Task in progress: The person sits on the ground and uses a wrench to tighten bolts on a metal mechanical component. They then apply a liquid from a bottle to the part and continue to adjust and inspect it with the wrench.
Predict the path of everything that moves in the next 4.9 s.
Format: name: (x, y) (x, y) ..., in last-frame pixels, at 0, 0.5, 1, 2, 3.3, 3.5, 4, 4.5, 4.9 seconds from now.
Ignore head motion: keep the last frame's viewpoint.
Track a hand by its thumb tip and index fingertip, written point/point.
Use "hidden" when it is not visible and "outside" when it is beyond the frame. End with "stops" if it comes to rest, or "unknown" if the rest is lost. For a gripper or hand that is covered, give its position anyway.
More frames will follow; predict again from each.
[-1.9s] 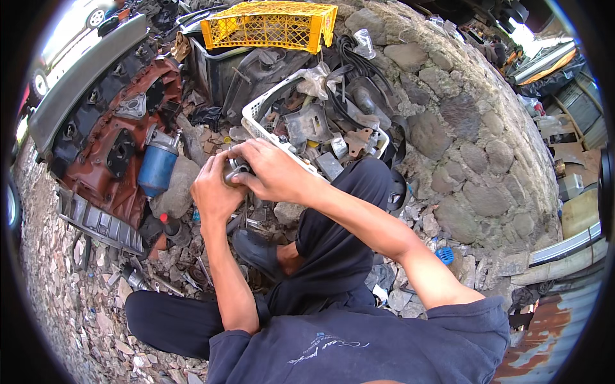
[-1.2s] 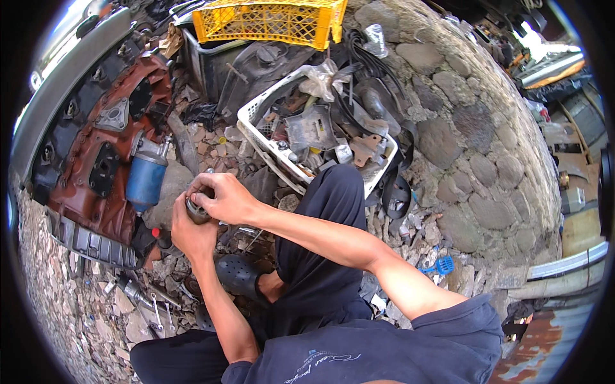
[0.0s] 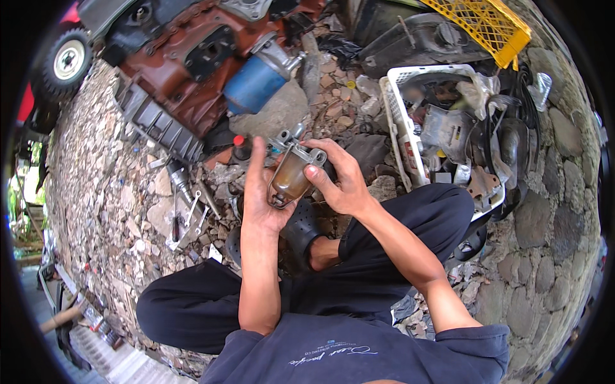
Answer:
metal fuel pump with amber glass bowl: (292, 168) (247, 174) (212, 191) (223, 184) (213, 176) (216, 174) (212, 182) (244, 173) (250, 173)
thin metal wire brush: hidden hidden hidden (329, 208) (329, 208) (329, 205) (301, 178) (285, 240) (324, 238)
left hand: (258, 142)/(290, 148) (211, 150)/(276, 147) (197, 193)/(239, 149) (196, 161)/(251, 164) (186, 149)/(232, 152) (185, 153)/(237, 149) (185, 162)/(234, 151) (225, 145)/(267, 151) (237, 144)/(276, 155)
right hand: (305, 171)/(307, 144) (315, 136)/(272, 103) (277, 182)/(265, 171) (343, 126)/(351, 107) (340, 156)/(342, 151) (338, 200)/(340, 191) (329, 151)/(324, 148) (378, 169)/(362, 163) (324, 187)/(337, 173)

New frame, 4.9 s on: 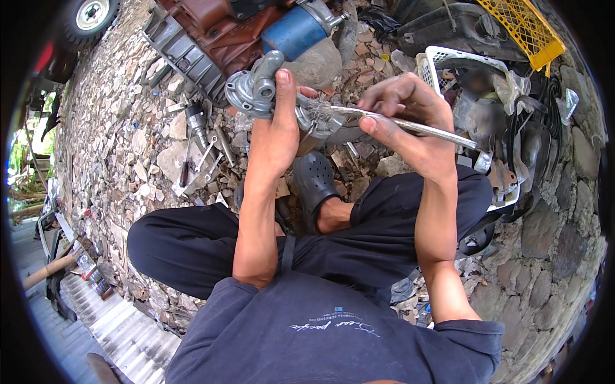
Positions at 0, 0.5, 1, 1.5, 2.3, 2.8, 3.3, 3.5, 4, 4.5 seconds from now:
metal fuel pump with amber glass bowl: (283, 104) (282, 104) (278, 105) (280, 109) (261, 99) (251, 92) (243, 98) (242, 100) (254, 92) (267, 92)
thin metal wire brush: (396, 123) (402, 136) (391, 141) (392, 130) (397, 118) (346, 138) (400, 104) (379, 139) (361, 121) (374, 133)
left hand: (278, 67)/(310, 94) (282, 68)/(313, 99) (285, 80)/(290, 92) (288, 85)/(294, 100) (254, 60)/(291, 92) (256, 67)/(262, 76) (218, 67)/(273, 80) (224, 70)/(275, 82) (275, 73)/(274, 72) (265, 68)/(292, 88)
right hand: (365, 120)/(380, 109) (361, 128)/(352, 116) (342, 138)/(334, 127) (342, 142)/(331, 137) (350, 115)/(343, 99) (319, 114)/(314, 105) (365, 98)/(361, 80) (334, 122)/(329, 103) (331, 119)/(322, 109) (336, 115)/(332, 102)

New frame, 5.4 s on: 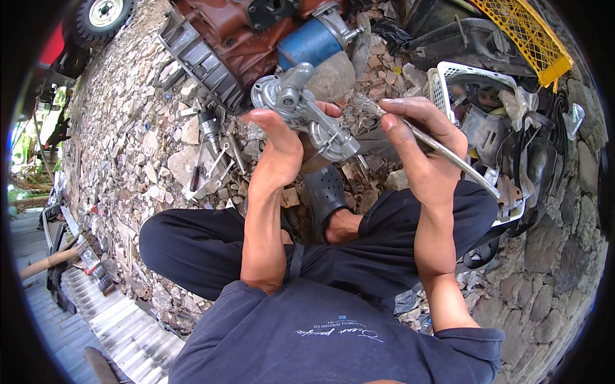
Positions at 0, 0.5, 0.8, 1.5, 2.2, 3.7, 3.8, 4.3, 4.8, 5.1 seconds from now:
metal fuel pump with amber glass bowl: (307, 117) (313, 117) (309, 118) (308, 115) (311, 116) (323, 128) (324, 129) (332, 138) stops
thin metal wire brush: (430, 142) (413, 161) (397, 169) (379, 155) (383, 139) (427, 114) (421, 114) (405, 121) (398, 124) (392, 124)
left hand: (245, 112)/(330, 104) (255, 113)/(340, 104) (246, 98)/(325, 86) (269, 83)/(326, 96) (279, 84)/(324, 86) (265, 85)/(330, 101) (268, 86)/(333, 101) (285, 84)/(339, 91) (275, 83)/(346, 97) (279, 81)/(346, 95)
right hand: (388, 121)/(386, 107) (364, 141)/(362, 125) (348, 144)/(347, 128) (341, 126)/(337, 118) (338, 129)/(335, 121) (392, 103)/(386, 94) (388, 104)/(379, 96) (361, 121)/(357, 118) (357, 127)/(353, 117) (356, 126)/(350, 120)

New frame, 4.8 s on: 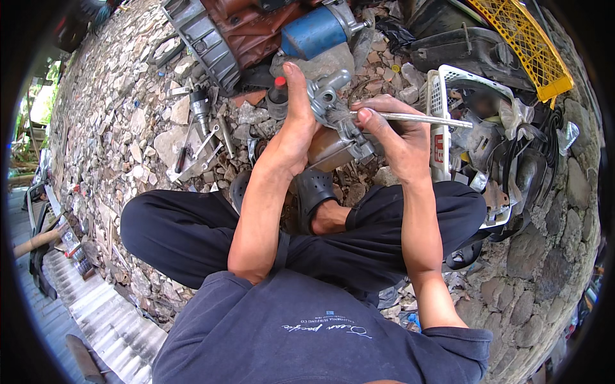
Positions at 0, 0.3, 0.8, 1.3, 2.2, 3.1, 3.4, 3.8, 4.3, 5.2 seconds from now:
metal fuel pump with amber glass bowl: (333, 125) (334, 125) (331, 122) (324, 118) (323, 116) (328, 112) (325, 107) (324, 103) (319, 98) (341, 109)
thin metal wire brush: (402, 117) (395, 116) (399, 133) (387, 139) (397, 136) (404, 150) (400, 153) (410, 147) (415, 152) (453, 164)
left hand: (283, 61)/(350, 85) (288, 59)/(350, 84) (283, 57)/(349, 81) (275, 58)/(341, 79) (289, 60)/(337, 85) (279, 64)/(343, 74) (277, 64)/(338, 75) (287, 67)/(333, 75) (268, 92)/(325, 76) (341, 127)/(323, 75)
right hand: (361, 115)/(356, 105) (360, 114)/(353, 107) (357, 123)/(358, 107) (353, 127)/(352, 117) (347, 121)/(347, 112) (354, 123)/(356, 110) (351, 122)/(352, 109) (358, 117)/(357, 107) (361, 122)/(365, 111) (385, 129)/(392, 111)

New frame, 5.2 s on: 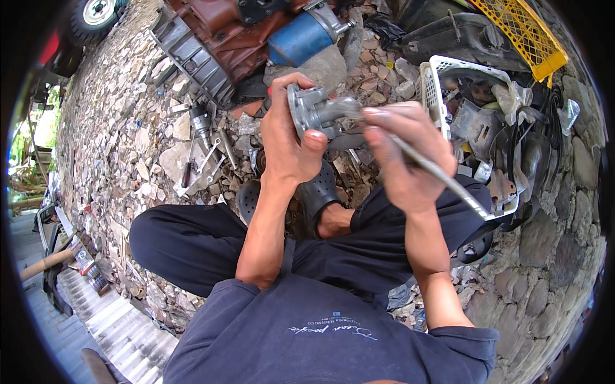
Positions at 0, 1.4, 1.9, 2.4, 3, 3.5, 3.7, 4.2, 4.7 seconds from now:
metal fuel pump with amber glass bowl: (322, 115) (339, 123) (332, 118) (278, 107) (264, 111) (281, 108) (285, 105) (284, 102) (319, 108)
thin metal wire brush: (423, 161) (434, 147) (431, 144) (365, 126) (357, 145) (350, 161) (350, 161) (350, 161) hidden
dark gray rag: (348, 140) (348, 140) (348, 140) (348, 140) (348, 140) (370, 121) (372, 131) (363, 118) (328, 172)
left hand: (318, 134)/(304, 83) (333, 118)/(332, 99) (318, 109)/(323, 95) (229, 102)/(273, 79) (232, 113)/(257, 86) (232, 115)/(263, 98) (235, 112)/(269, 97) (244, 105)/(268, 92) (269, 96)/(301, 92)
right hand: (367, 130)/(370, 111) (360, 119)/(363, 108) (366, 114)/(366, 104) (358, 146)/(363, 144) (355, 146)/(353, 135) (383, 99)/(390, 107) (383, 103)/(389, 111) (410, 97)/(384, 71) (333, 121)/(335, 97)

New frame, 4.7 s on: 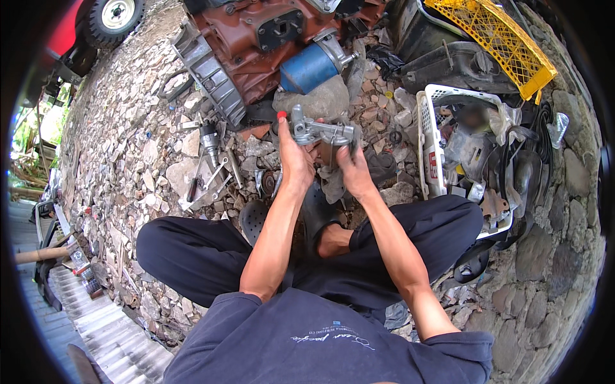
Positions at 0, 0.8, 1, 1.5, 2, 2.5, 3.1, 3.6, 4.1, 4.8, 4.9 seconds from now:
metal fuel pump with amber glass bowl: (325, 132) (309, 134) (302, 135) (285, 141) (291, 165) (268, 181) (269, 157) (268, 168) (298, 200) (292, 156) (289, 158)
dark gray rag: (338, 173) (330, 154) (324, 152) (353, 133) (303, 149) (310, 177) (300, 166) (324, 129) (315, 158) (335, 155) (337, 156)
left hand: (281, 119)/(310, 117) (298, 112)/(315, 125) (288, 117)/(303, 132) (257, 123)/(294, 118) (265, 139)/(288, 144) (249, 155)/(258, 167) (248, 147)/(250, 152) (232, 143)/(261, 137) (275, 143)/(302, 153) (241, 142)/(275, 144) (241, 143)/(266, 143)
right hand: (337, 145)/(339, 124) (321, 177)/(320, 157) (320, 176)/(318, 166) (404, 128)/(368, 112) (319, 148)/(297, 162) (280, 201)/(280, 183) (287, 178)/(299, 170) (341, 125)/(325, 109) (308, 163)/(301, 134) (326, 144)/(329, 126) (322, 150)/(329, 127)

